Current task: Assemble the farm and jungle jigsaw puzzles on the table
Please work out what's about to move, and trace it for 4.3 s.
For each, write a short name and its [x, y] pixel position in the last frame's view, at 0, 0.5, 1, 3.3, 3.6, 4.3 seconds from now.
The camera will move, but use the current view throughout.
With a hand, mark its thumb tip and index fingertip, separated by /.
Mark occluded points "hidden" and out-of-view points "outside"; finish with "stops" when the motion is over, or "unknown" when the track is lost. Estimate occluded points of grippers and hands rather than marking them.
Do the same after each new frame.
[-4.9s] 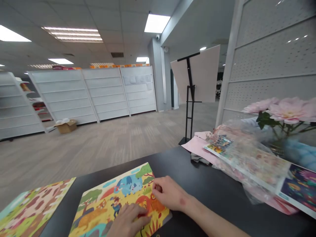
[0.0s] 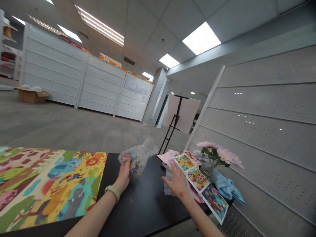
clear plastic puzzle bag: [137, 158] [142, 168] [140, 167] hidden [131, 167] [131, 164]
pile of colorful jigsaw pieces: [132, 163] [137, 174] [137, 174] hidden [127, 166] [130, 174]
flat empty clear plastic bag: [169, 182] [189, 168] [196, 171] stops
left hand: [132, 156]/[133, 156] [134, 159]/[136, 159] [133, 161]/[140, 164] unknown
right hand: [164, 177]/[167, 166] [186, 171]/[184, 169] [139, 186]/[147, 162] [157, 154]/[148, 152] [147, 160]/[145, 154] [138, 164]/[143, 155]

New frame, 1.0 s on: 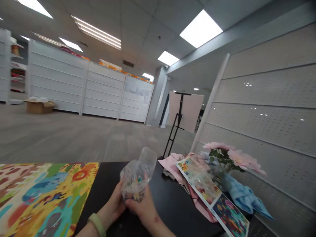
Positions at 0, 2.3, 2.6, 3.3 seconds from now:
clear plastic puzzle bag: [137, 178] hidden [125, 179] [125, 176]
pile of colorful jigsaw pieces: [133, 186] hidden [121, 178] [124, 188]
right hand: [130, 207]/[143, 173] [155, 162]/[146, 160] [142, 170]/[143, 162] [133, 176]/[140, 163]

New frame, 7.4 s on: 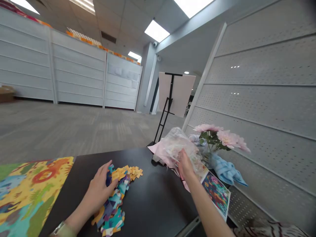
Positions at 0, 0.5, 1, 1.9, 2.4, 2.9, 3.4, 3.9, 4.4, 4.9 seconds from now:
clear plastic puzzle bag: [178, 146] [182, 145] [186, 144] [189, 149] stops
pile of colorful jigsaw pieces: [116, 197] [118, 190] [117, 194] [119, 186] [119, 183] [119, 182] [118, 189] [116, 191] [114, 194] [118, 191]
left hand: [115, 176]/[112, 162] [115, 176]/[113, 162] [115, 176]/[113, 165] [109, 214]/[121, 178] [106, 201]/[115, 172] [109, 200]/[117, 186] [103, 176]/[104, 182] [102, 188]/[107, 182] [100, 194]/[111, 181] [94, 184]/[106, 175]

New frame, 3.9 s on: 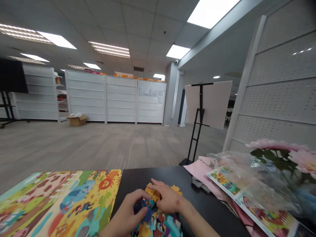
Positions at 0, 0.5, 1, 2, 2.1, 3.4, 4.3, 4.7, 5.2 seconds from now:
left hand: [147, 209]/[150, 202] [145, 215]/[152, 203] [139, 202]/[148, 195] [139, 208]/[149, 196] [139, 209]/[149, 196] [145, 223]/[156, 204] [149, 228]/[160, 222] [144, 220]/[156, 201] [148, 211]/[152, 198]
right hand: [160, 207]/[148, 188] [163, 182]/[158, 179] [180, 182]/[174, 182] [181, 203]/[174, 188] [178, 201]/[171, 197] [173, 213]/[169, 198] [166, 209]/[163, 199] [162, 195]/[165, 197] [156, 204]/[157, 201]

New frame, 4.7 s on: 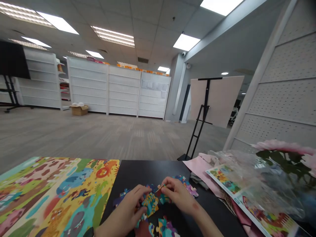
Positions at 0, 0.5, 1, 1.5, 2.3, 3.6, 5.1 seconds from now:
pile of colorful jigsaw pieces: [154, 211] [154, 211] [153, 210] [154, 208] [154, 214] [149, 212] [155, 221]
left hand: [140, 210]/[153, 193] [145, 202]/[150, 190] [145, 198]/[150, 190] [145, 198]/[149, 191] [140, 194]/[146, 198] [137, 193]/[142, 196] outside/[148, 208]
right hand: [160, 187]/[162, 190] [153, 196]/[154, 193] [152, 197]/[153, 196] [154, 202]/[153, 188] [160, 184]/[156, 181] [159, 190]/[154, 191] [171, 189]/[163, 191]

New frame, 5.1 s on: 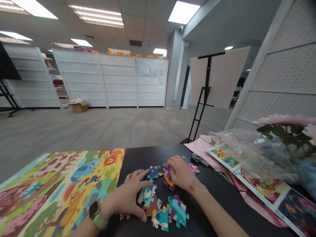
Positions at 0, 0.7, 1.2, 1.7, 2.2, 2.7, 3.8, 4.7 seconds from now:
pile of colorful jigsaw pieces: [161, 196] [163, 183] [159, 181] [177, 186] [168, 186] [175, 183] [180, 179] [184, 176]
left hand: [146, 224]/[154, 186] [146, 214]/[151, 178] [140, 206]/[148, 191] [184, 192]/[180, 167] [160, 216]/[157, 180] [173, 232]/[183, 199] [151, 198]/[163, 188] [148, 201]/[155, 191]
right hand: [174, 169]/[166, 171] [174, 192]/[176, 170] [164, 203]/[156, 186] [184, 216]/[183, 185] [168, 171]/[171, 158] [168, 211]/[166, 181] [159, 181]/[154, 170] [174, 183]/[167, 176]

